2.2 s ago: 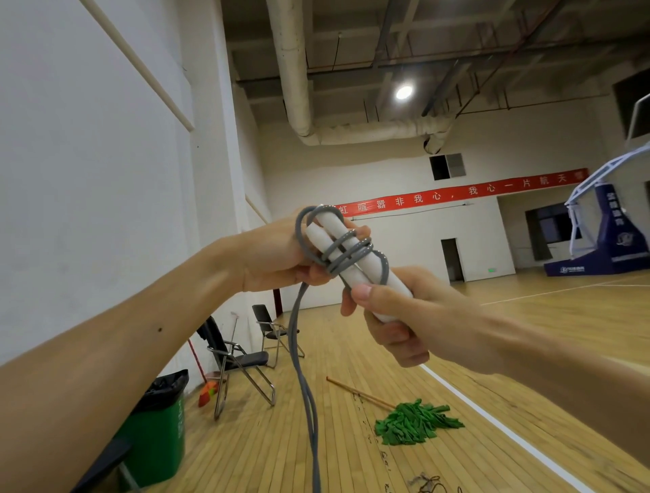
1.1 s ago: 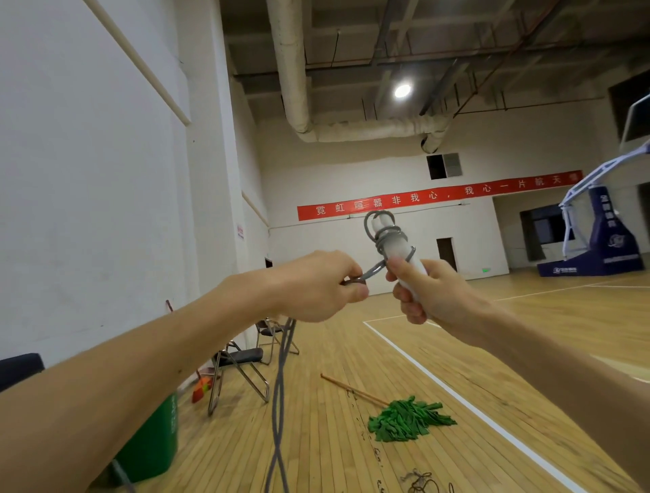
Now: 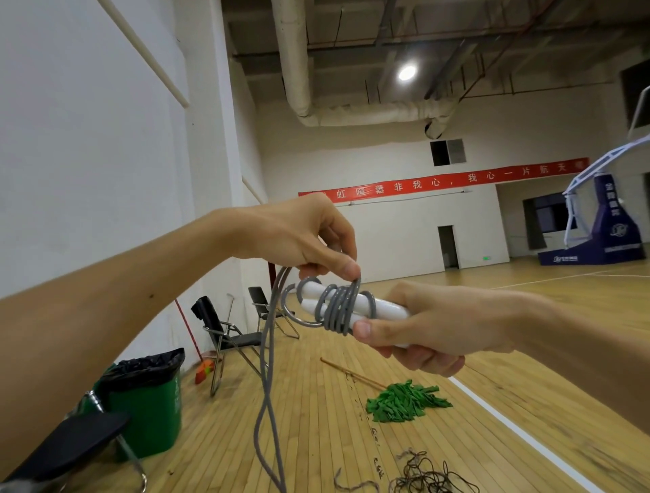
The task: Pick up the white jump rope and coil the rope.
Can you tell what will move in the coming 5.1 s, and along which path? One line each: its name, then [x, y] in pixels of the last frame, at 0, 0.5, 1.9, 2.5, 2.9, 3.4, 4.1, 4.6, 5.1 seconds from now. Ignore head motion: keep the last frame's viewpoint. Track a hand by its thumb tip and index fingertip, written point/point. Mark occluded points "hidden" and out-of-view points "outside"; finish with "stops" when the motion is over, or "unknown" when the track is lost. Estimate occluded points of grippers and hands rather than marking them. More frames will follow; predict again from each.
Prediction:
white-handled jump rope with gray cord: [345, 308] [350, 257] [396, 245] [362, 309] [355, 320] [345, 278] [392, 215] [385, 255] [357, 299]
left hand: [366, 270]/[354, 273] [352, 262]/[354, 274] [372, 275]/[347, 294] [377, 265]/[370, 261] [366, 259]/[363, 265] [362, 248]/[377, 268] [372, 251]/[361, 294] [373, 252]/[355, 255] [377, 271]/[357, 266]
right hand: [345, 326]/[383, 347] [361, 336]/[382, 315] [392, 273]/[403, 280] [373, 340]/[398, 343] [369, 357]/[396, 354] [359, 333]/[378, 328] [392, 257]/[401, 259] [366, 288]/[377, 289] [356, 341]/[382, 335]

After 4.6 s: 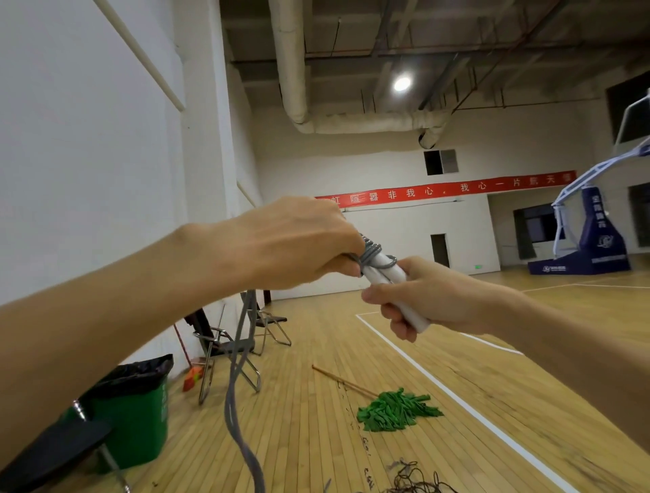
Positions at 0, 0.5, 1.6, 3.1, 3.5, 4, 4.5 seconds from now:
white-handled jump rope with gray cord: [378, 264] [349, 308] [342, 263] [354, 327] [346, 351] [329, 338] [338, 290]
left hand: [366, 261]/[348, 264] [369, 281]/[350, 275] [323, 270]/[327, 290] [361, 294]/[354, 306] [357, 309]/[358, 314] [349, 297]/[348, 304] [324, 290]/[331, 288]
right hand: [359, 297]/[369, 298] [348, 351]/[374, 345] [333, 311]/[355, 326] [369, 348]/[384, 351] [364, 378]/[390, 380] [351, 381]/[360, 380] [336, 335]/[333, 341]

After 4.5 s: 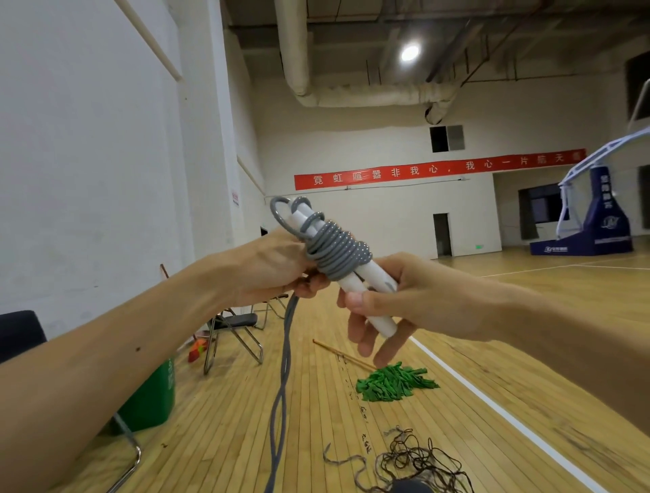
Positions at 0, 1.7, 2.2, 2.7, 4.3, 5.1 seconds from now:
white-handled jump rope with gray cord: [343, 258] outside outside [357, 453] outside outside
left hand: [328, 260]/[335, 259] outside outside [353, 475]/[373, 488] outside outside
right hand: [342, 301]/[338, 309] outside outside outside outside outside

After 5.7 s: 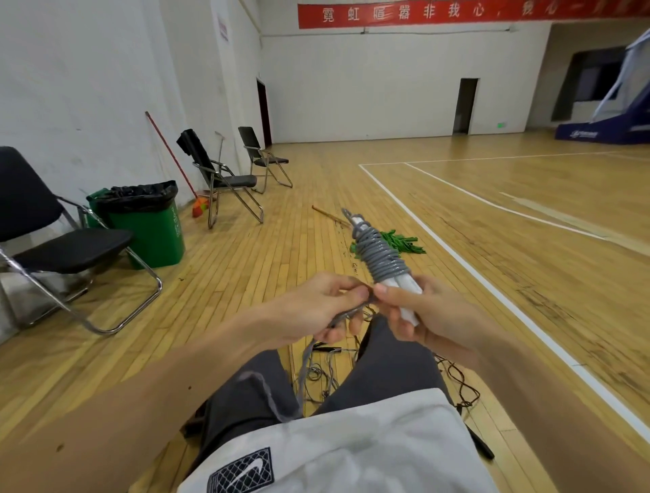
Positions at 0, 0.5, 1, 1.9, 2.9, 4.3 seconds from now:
white-handled jump rope with gray cord: [382, 260] [372, 291] [355, 321] [365, 253] [379, 274] [369, 224]
left hand: [368, 292]/[381, 305] [358, 323]/[360, 315] [383, 303]/[371, 293] [370, 253]/[360, 280] [386, 275]/[353, 275] [358, 240]/[366, 248]
right hand: [371, 293]/[372, 294] [361, 313]/[375, 327] [358, 337]/[375, 351] [372, 256]/[360, 286] [358, 269]/[380, 305] [381, 211]/[368, 255]

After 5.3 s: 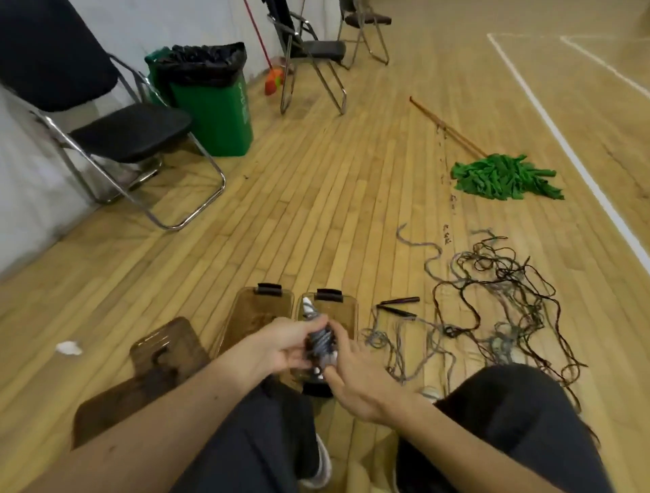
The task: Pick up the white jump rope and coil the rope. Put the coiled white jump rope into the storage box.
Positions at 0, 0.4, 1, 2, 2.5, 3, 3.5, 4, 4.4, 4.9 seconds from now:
white-handled jump rope with gray cord: hidden hidden [489, 408] [489, 408] [432, 342] [529, 183] [536, 100] [542, 193] [512, 221] [519, 226]
left hand: [331, 323]/[325, 334] [323, 327]/[315, 339] [317, 343]/[309, 347] [415, 402]/[421, 393] [431, 342]/[426, 346] [438, 220]/[430, 240] [607, 218]/[557, 224] [585, 211]/[576, 259] [507, 108]/[524, 135] [577, 235]/[553, 285]
right hand: [320, 360]/[324, 321] [330, 338]/[324, 335] [321, 349]/[315, 359] [417, 399]/[420, 394] [437, 327]/[439, 334] [621, 142]/[610, 151] [601, 91]/[602, 97] outside/[587, 70] [495, 250]/[510, 286] [577, 29]/[551, 64]

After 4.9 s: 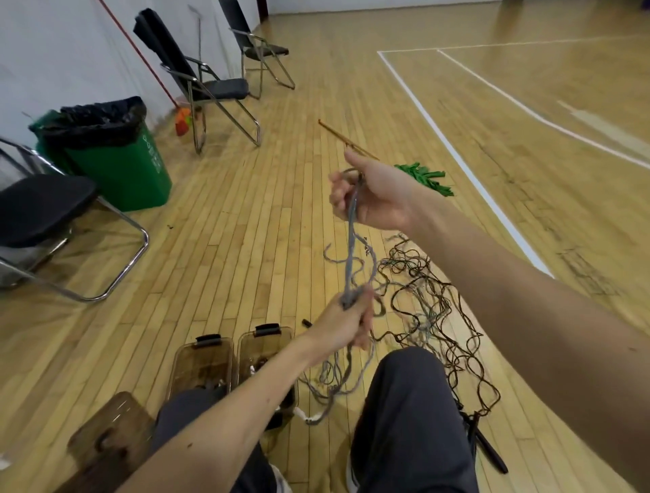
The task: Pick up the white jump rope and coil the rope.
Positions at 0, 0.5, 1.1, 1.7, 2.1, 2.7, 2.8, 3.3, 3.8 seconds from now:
white-handled jump rope with gray cord: [349, 280] [328, 329] [342, 381] [331, 394] [328, 388] [334, 398] [332, 421] [319, 462] [315, 443]
left hand: [377, 285]/[372, 321] [300, 189]/[337, 210] [335, 314]/[341, 342] [289, 313]/[290, 328] [295, 339]/[321, 387] [314, 423]/[320, 410] [307, 424]/[318, 410] [340, 419]/[338, 430] [334, 411]/[340, 428]
right hand: [343, 152]/[331, 178] [316, 345]/[327, 388] [330, 320]/[306, 361] [310, 419]/[319, 443] [307, 423]/[316, 455] [328, 430]/[348, 444] [325, 452]/[348, 463] outside/[354, 491] [317, 483]/[346, 483]

